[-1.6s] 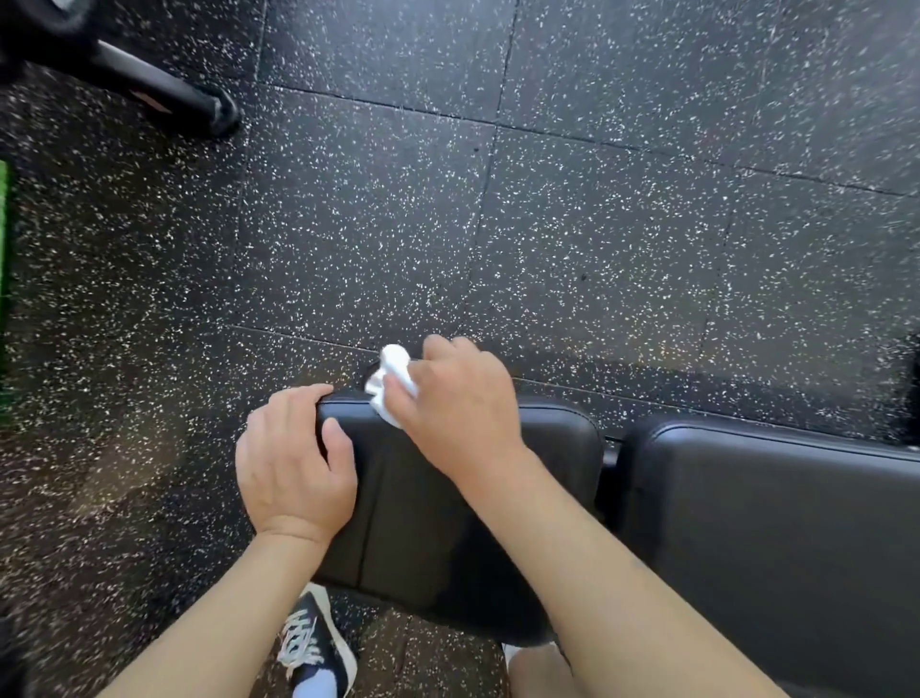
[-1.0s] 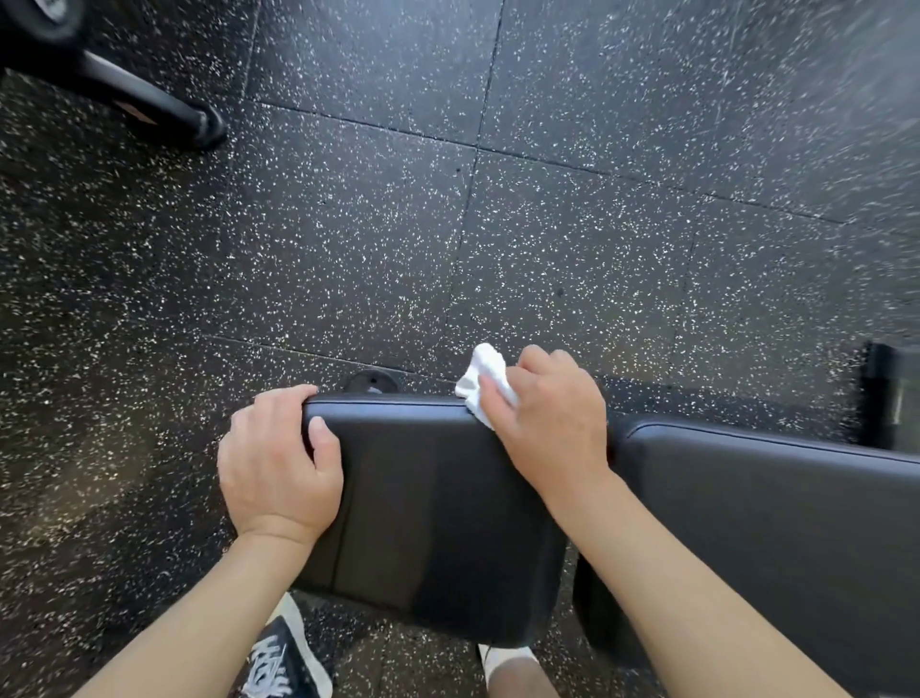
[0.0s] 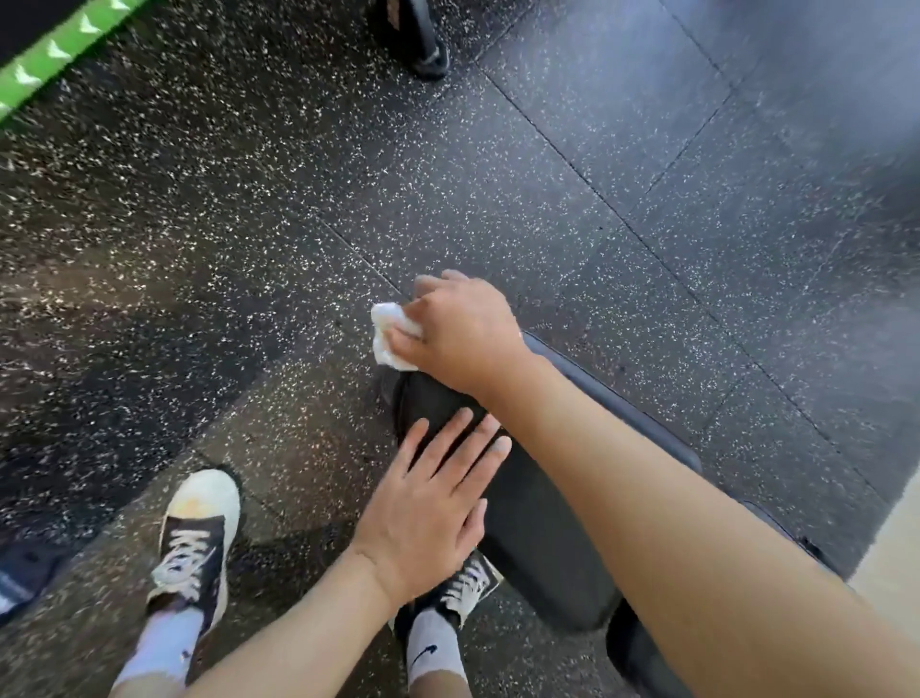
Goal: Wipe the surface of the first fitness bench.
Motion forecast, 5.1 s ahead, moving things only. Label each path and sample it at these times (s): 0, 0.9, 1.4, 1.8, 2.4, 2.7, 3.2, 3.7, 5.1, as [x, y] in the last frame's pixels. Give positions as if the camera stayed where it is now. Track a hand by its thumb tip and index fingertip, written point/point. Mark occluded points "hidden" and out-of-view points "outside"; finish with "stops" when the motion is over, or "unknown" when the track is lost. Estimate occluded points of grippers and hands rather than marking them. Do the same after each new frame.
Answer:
white cleaning cloth: [392, 335] [411, 328] [651, 403] [646, 389] [699, 416] [679, 492] [682, 509] [629, 591] [511, 578]
left hand: [473, 497]/[493, 438] [477, 496]/[497, 439] [553, 428]/[568, 376] [601, 396]/[580, 379] [603, 401]/[594, 379] [598, 441]/[630, 403] [615, 472]/[664, 458] [610, 467]/[668, 455] [598, 519]/[636, 550]
right hand: [388, 324]/[429, 339] [411, 322]/[453, 336] [664, 398]/[669, 439] [660, 379]/[668, 413] [713, 426]/[701, 440] [678, 505]/[681, 514] [675, 518]/[672, 527] [627, 603]/[614, 604] [507, 578]/[504, 584]

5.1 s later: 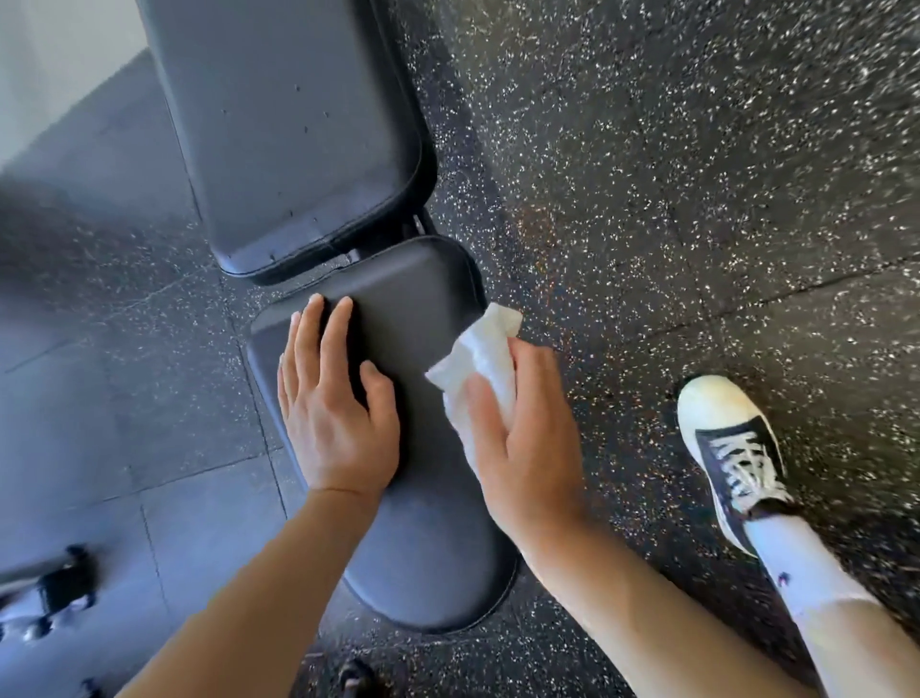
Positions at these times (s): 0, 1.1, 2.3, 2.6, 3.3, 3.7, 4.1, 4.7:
white cleaning cloth: [479, 367] [430, 308] [385, 266] [328, 221] [210, 259] [273, 228] [213, 245] [309, 176]
left hand: [359, 366]/[339, 304] [361, 364]/[338, 305] [367, 369]/[343, 310] [329, 328]/[309, 297] [305, 299]/[288, 300] stops
right hand: [479, 378]/[492, 356] [430, 332]/[450, 309] [390, 284]/[410, 257] [330, 225]/[325, 198] [232, 258]/[224, 243] [288, 229]/[275, 212] [215, 241]/[228, 229] [318, 171]/[305, 159]

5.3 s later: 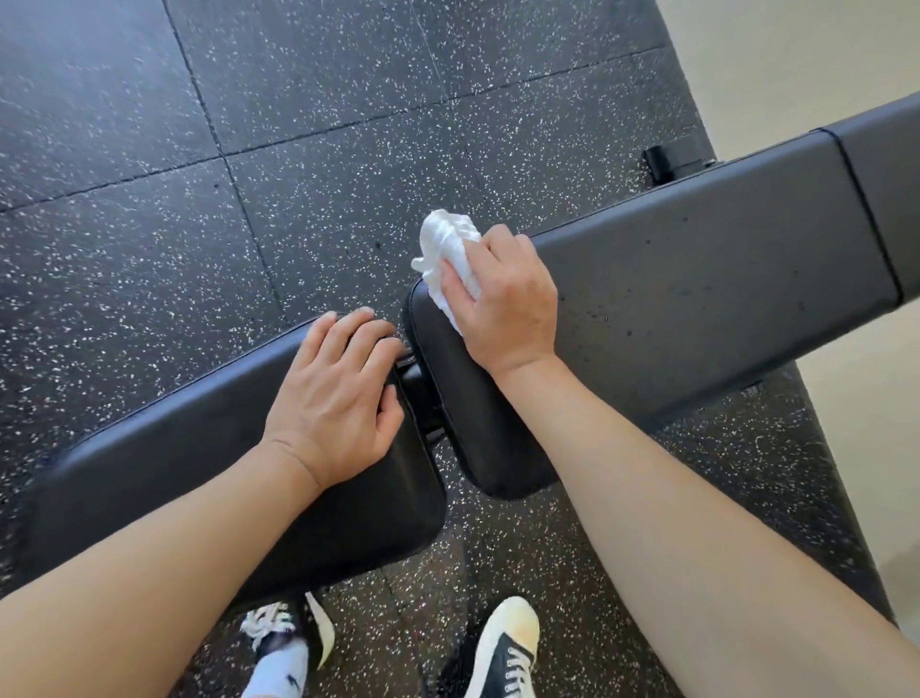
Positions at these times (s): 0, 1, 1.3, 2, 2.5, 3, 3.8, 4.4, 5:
white cleaning cloth: [447, 256] [500, 303] [544, 248] [458, 270] [576, 220] [561, 217] [598, 317] [640, 341] [539, 414]
left hand: [387, 389]/[387, 350] [428, 364]/[402, 305] [429, 365]/[404, 305] [431, 367]/[402, 311] [429, 365]/[400, 308] stops
right hand: [452, 259]/[476, 277] [504, 315]/[520, 300] [537, 257]/[552, 270] [452, 284]/[472, 280] [565, 233]/[581, 247] [555, 221]/[570, 236] [603, 322]/[605, 332] [649, 351]/[650, 354] [552, 432]/[554, 399]

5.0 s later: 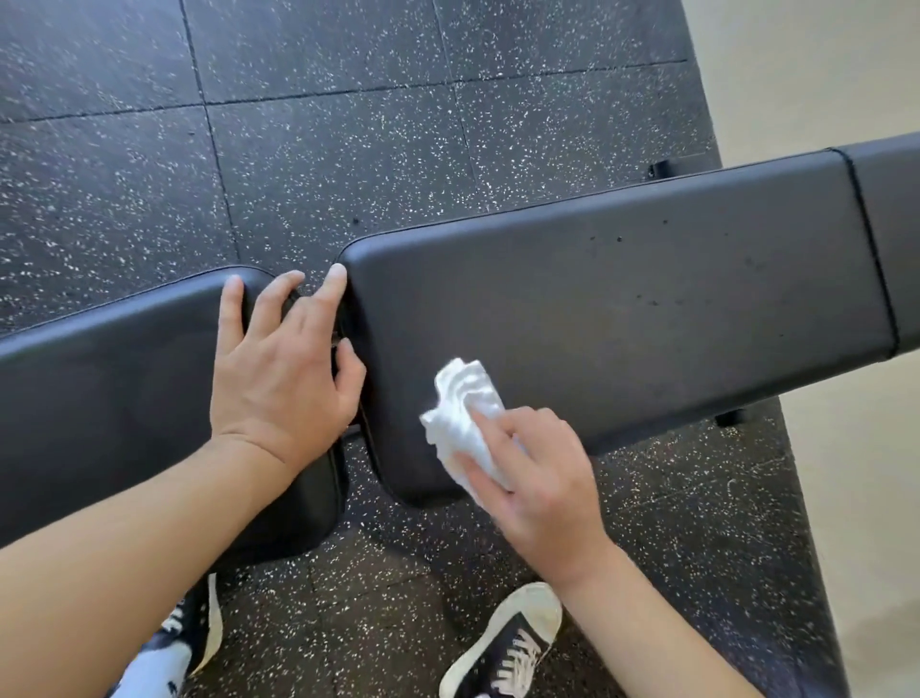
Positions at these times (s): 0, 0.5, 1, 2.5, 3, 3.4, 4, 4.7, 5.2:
white cleaning cloth: [464, 413] [369, 244] [434, 410] [462, 232] [358, 161] [443, 370] [506, 333] [559, 344] [604, 313]
left hand: [339, 342]/[326, 268] [341, 341]/[329, 275] [338, 341]/[327, 268] [338, 341]/[325, 269] [340, 342]/[328, 271] [341, 349]/[331, 275] [460, 277]/[483, 225] [499, 302]/[482, 235] [500, 301]/[480, 237]
right hand: [474, 436]/[485, 400] [358, 268]/[382, 256] [437, 432]/[447, 397] [463, 241]/[487, 242] [359, 196]/[381, 184] [451, 395]/[461, 358] [514, 366]/[513, 335] [545, 364]/[558, 362] [602, 329]/[609, 323]

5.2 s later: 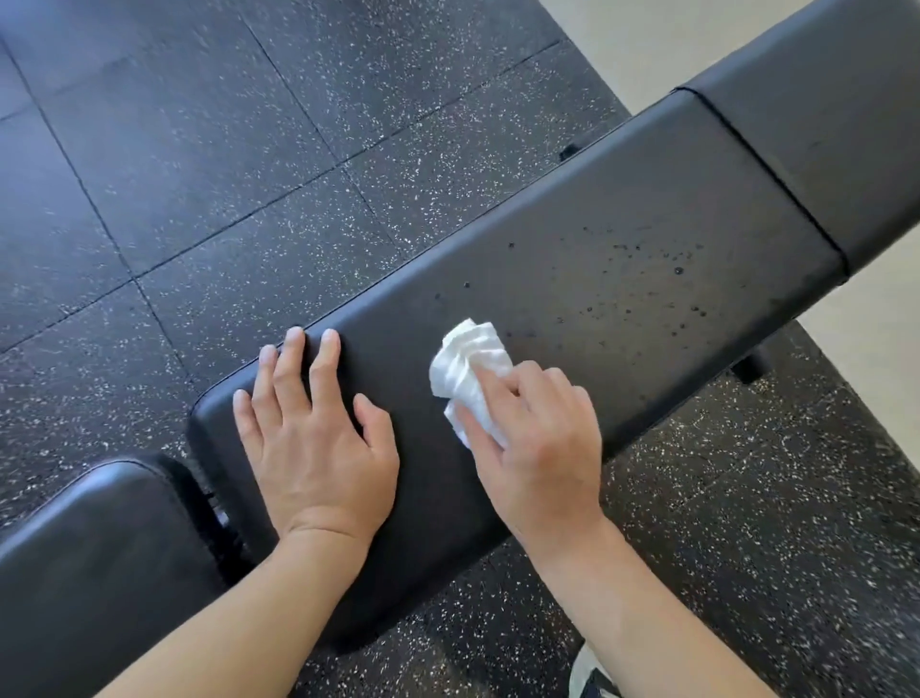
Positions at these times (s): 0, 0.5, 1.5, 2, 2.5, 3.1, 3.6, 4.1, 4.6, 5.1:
white cleaning cloth: [470, 371] [428, 317] [428, 329] [341, 290] [412, 262] [344, 275] [613, 421] [505, 285] [605, 204] [648, 161]
left hand: [358, 401]/[321, 343] [357, 400]/[320, 342] [356, 401]/[319, 343] [356, 401]/[319, 341] [356, 401]/[317, 341] [358, 398]/[323, 334] [484, 326]/[465, 267] [487, 327]/[453, 286] [478, 340]/[459, 282] [480, 339]/[459, 280]
right hand: [469, 392]/[484, 376] [430, 339]/[451, 335] [429, 350]/[450, 333] [347, 316]/[366, 310] [415, 285]/[436, 263] [351, 295]/[380, 285] [627, 446]/[623, 410] [509, 320]/[518, 306] [594, 228]/[609, 226] [639, 177]/[657, 187]

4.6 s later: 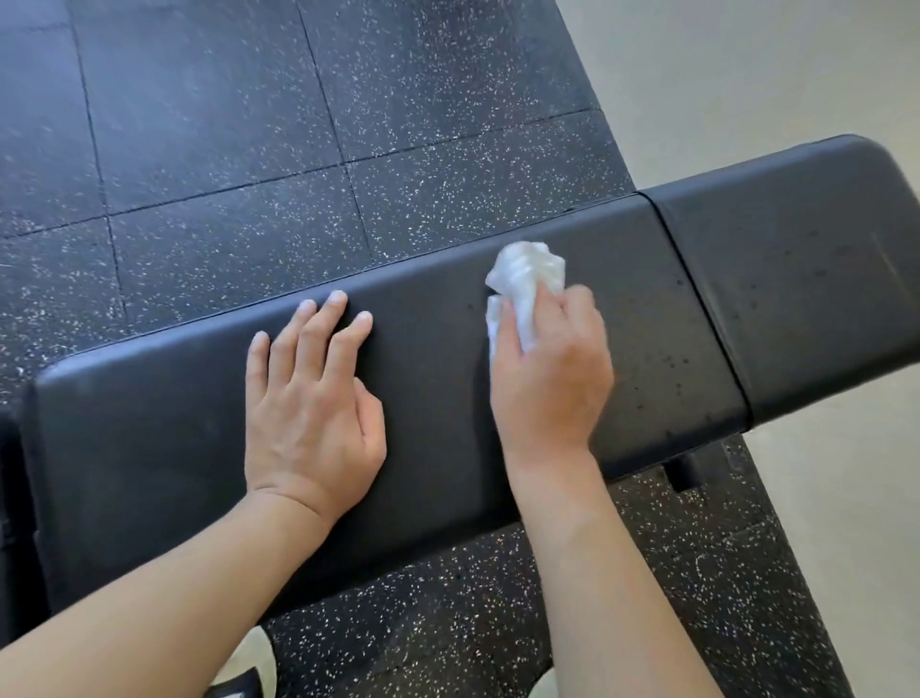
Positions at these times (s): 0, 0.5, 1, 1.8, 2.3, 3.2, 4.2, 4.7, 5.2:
white cleaning cloth: [522, 286] [578, 255] [366, 265] [482, 293] [381, 293] [611, 329] [622, 195] [662, 355] [600, 157]
left hand: [353, 386]/[356, 321] [355, 385]/[357, 320] [357, 389]/[355, 322] [355, 387]/[354, 321] [361, 376]/[353, 320] [404, 391]/[448, 319] [541, 296]/[513, 245] [537, 301]/[507, 249] [535, 299]/[505, 249]
right hand: [503, 307]/[524, 308] [563, 269]/[585, 282] [371, 283]/[393, 281] [480, 302]/[504, 301] [377, 322]/[391, 308] [616, 346]/[629, 337] [627, 213]/[632, 213] [678, 369]/[672, 349] [601, 178]/[606, 179]

